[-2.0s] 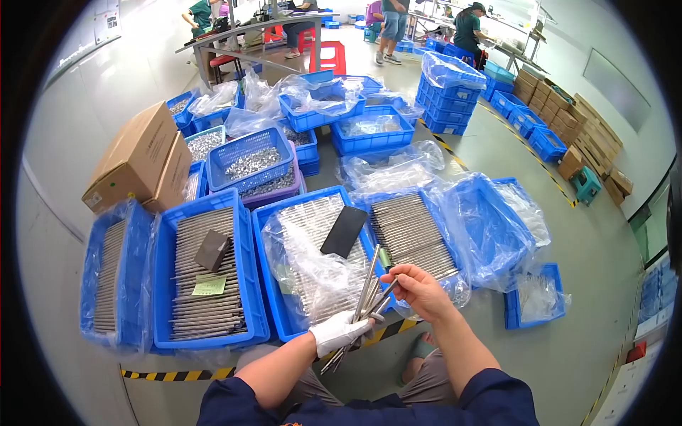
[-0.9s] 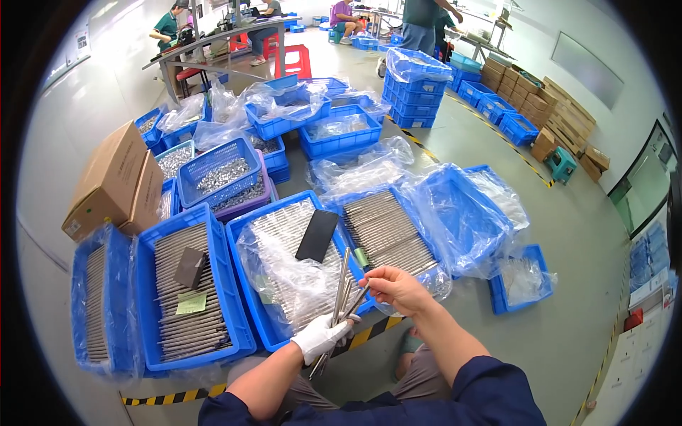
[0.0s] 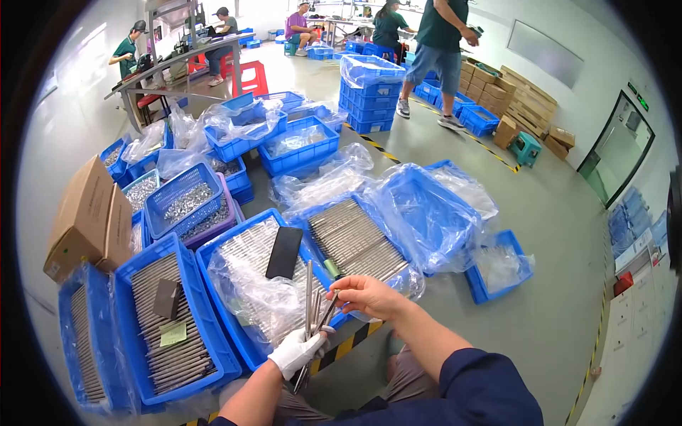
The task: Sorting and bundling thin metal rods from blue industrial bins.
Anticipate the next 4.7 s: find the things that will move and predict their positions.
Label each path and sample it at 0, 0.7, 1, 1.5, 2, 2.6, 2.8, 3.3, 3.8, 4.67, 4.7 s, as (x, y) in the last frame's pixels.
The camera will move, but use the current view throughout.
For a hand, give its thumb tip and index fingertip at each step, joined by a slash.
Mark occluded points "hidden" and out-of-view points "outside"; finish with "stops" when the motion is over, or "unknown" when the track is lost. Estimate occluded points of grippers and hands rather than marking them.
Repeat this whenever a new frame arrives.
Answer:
bundle of thin metal rods: (311, 331) (311, 335) (311, 331) (290, 316) (283, 318) (305, 324) (336, 339) (332, 336) (330, 336) (324, 337) (323, 337)
left hand: (326, 334)/(333, 335) (326, 329)/(329, 338) (324, 331)/(330, 337) (305, 317)/(303, 309) (295, 314)/(291, 303) (323, 341)/(328, 335) (343, 359)/(351, 355) (341, 355)/(348, 352) (339, 354)/(346, 349) (334, 344)/(341, 340) (333, 343)/(340, 338)
right hand: (341, 289)/(335, 287) (322, 322)/(315, 316) (334, 297)/(328, 292) (342, 285)/(335, 288) (309, 345)/(302, 352) (340, 299)/(329, 292) (354, 271)/(344, 267) (349, 282)/(337, 274) (345, 284)/(338, 272) (331, 312)/(325, 308) (326, 317)/(320, 312)

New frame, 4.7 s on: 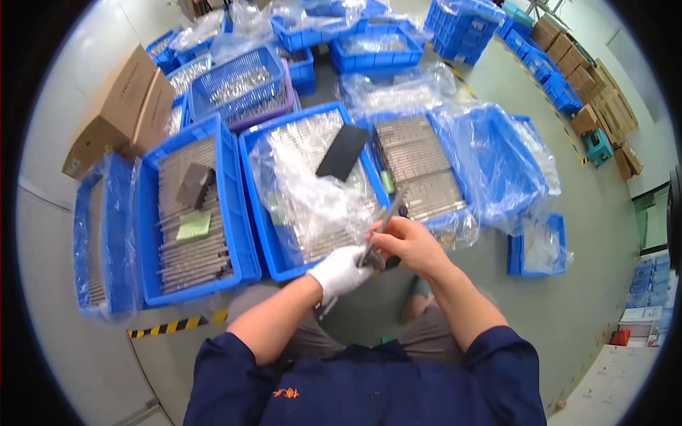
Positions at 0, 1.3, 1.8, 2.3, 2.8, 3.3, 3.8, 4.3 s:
bundle of thin metal rods: (363, 261) (342, 235) (290, 208) (314, 213) (356, 204) (298, 184) (82, 257) (84, 236)
left hand: (372, 269)/(379, 266) (359, 216)/(357, 224) (283, 176)/(288, 179) (314, 195)/(317, 196) (374, 220)/(373, 220) (321, 196)/(322, 191) (98, 268)/(93, 263) (80, 240)/(82, 233)
right hand: (376, 239)/(370, 232) (361, 257)/(352, 266) (374, 249)/(367, 245) (363, 226)/(354, 225) (372, 223)/(356, 226) (493, 218)/(487, 211) (480, 217)/(475, 211) (481, 224)/(476, 217)

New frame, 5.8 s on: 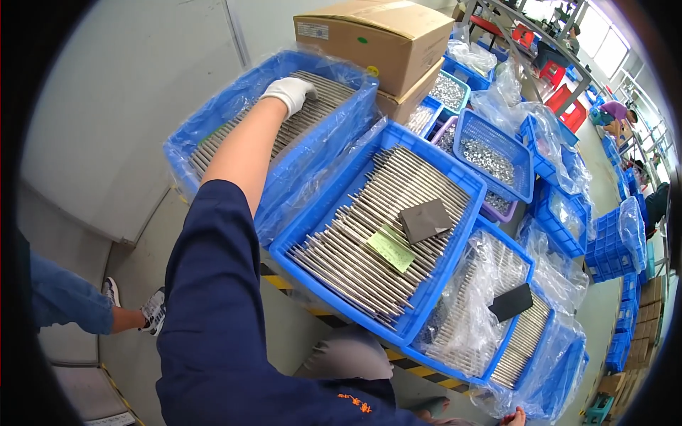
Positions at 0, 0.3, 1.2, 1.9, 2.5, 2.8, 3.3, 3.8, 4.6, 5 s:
bundle of thin metal rods: hidden hidden hidden hidden (507, 342) (507, 342) (510, 338) (504, 343) (514, 358) (509, 361)
left hand: (301, 97)/(309, 96) (305, 77)/(310, 75) (269, 89)/(260, 84) (533, 244)/(552, 219) (509, 355)/(511, 344) (496, 339)/(508, 325) (497, 342)/(502, 330) (497, 342)/(494, 338) (506, 374)/(501, 374) (504, 380)/(503, 382)
right hand: (519, 409)/(514, 409) (520, 409)/(513, 410) (513, 419)/(512, 415) (524, 425)/(530, 417) outside outside outside outside (496, 405)/(507, 388) (520, 381)/(518, 372)

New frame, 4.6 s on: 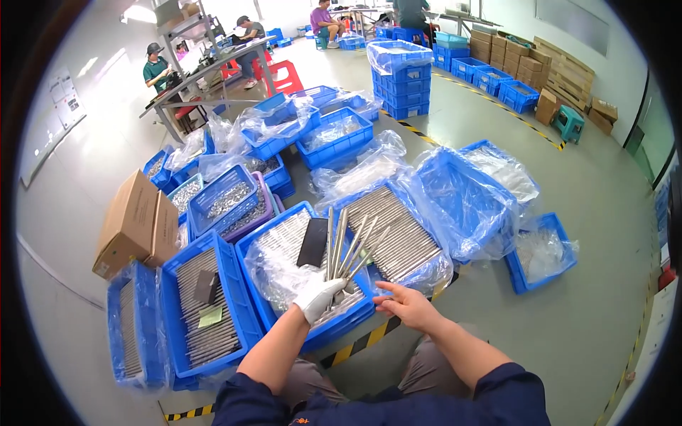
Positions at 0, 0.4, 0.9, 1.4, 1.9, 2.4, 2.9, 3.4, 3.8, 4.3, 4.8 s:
bundle of thin metal rods: (338, 268) (300, 286) (318, 292) (318, 294) (317, 290) (313, 288) (307, 279) (325, 295) (325, 298) (323, 291) (317, 293)
left hand: (347, 282)/(349, 286) (310, 299)/(319, 298) (324, 304)/(331, 299) (326, 306)/(332, 300) (325, 306)/(330, 299) (322, 297)/(330, 297) (314, 292)/(322, 290) (333, 313)/(335, 306) (332, 311)/(336, 302) (334, 305)/(338, 297) (328, 304)/(333, 293)
right hand: (386, 301)/(379, 281) (352, 274)/(347, 271) (380, 236)/(369, 231) (372, 249)/(368, 235) (338, 297)/(334, 290) (354, 284)/(350, 285) (348, 372)/(346, 370) (381, 241)/(373, 240) (352, 285)/(351, 279) (349, 286)/(346, 286) (333, 347)/(331, 349)

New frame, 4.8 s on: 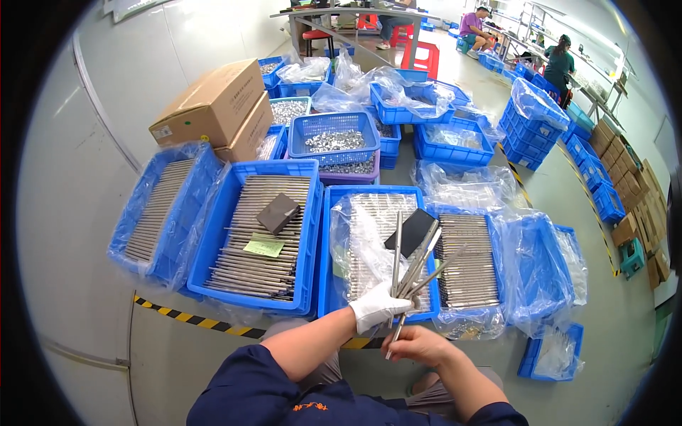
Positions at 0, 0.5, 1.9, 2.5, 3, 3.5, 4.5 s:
bundle of thin metal rods: (403, 285) (408, 303) (399, 287) (393, 277) (416, 314) (415, 312) (402, 293)
left hand: (415, 304)/(419, 294) (421, 315)/(424, 315) (413, 299)/(417, 298) (404, 288)/(409, 274) (427, 325)/(427, 332) (425, 325)/(424, 331) (418, 310)/(420, 307)
right hand: (390, 346)/(383, 345) (486, 279)/(477, 276) (449, 296)/(441, 298) (377, 372)/(372, 373) (489, 281)/(480, 279) (488, 286)/(482, 283) (433, 297)/(427, 294)

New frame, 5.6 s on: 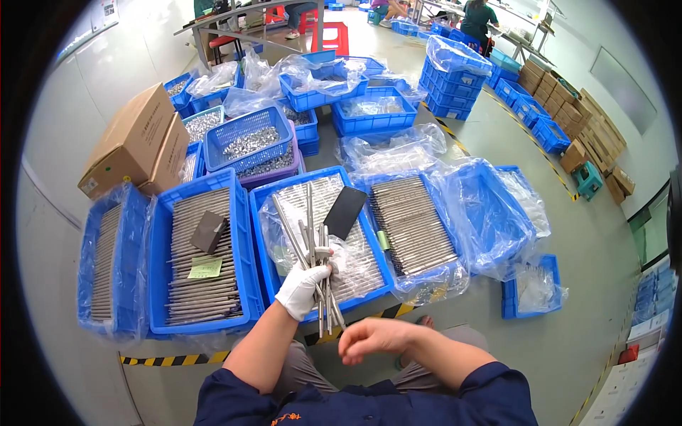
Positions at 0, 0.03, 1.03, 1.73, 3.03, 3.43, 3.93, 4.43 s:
bundle of thin metal rods: (318, 266) (318, 266) (356, 303) (352, 297) (333, 283) (376, 321) (374, 314) (372, 313)
left hand: (332, 270)/(334, 255) (330, 270)/(333, 255) (364, 322)/(375, 314) (368, 300)/(373, 303) (353, 289)/(356, 280) (384, 340)/(391, 337) (381, 335)/(388, 331) (379, 330)/(386, 327)
right hand: (349, 348)/(343, 350) (353, 342)/(346, 343) (412, 262)/(410, 257) (380, 279)/(376, 274) (386, 292)/(378, 291) (412, 261)/(405, 261) (418, 257)/(413, 253) (411, 258)/(406, 254)

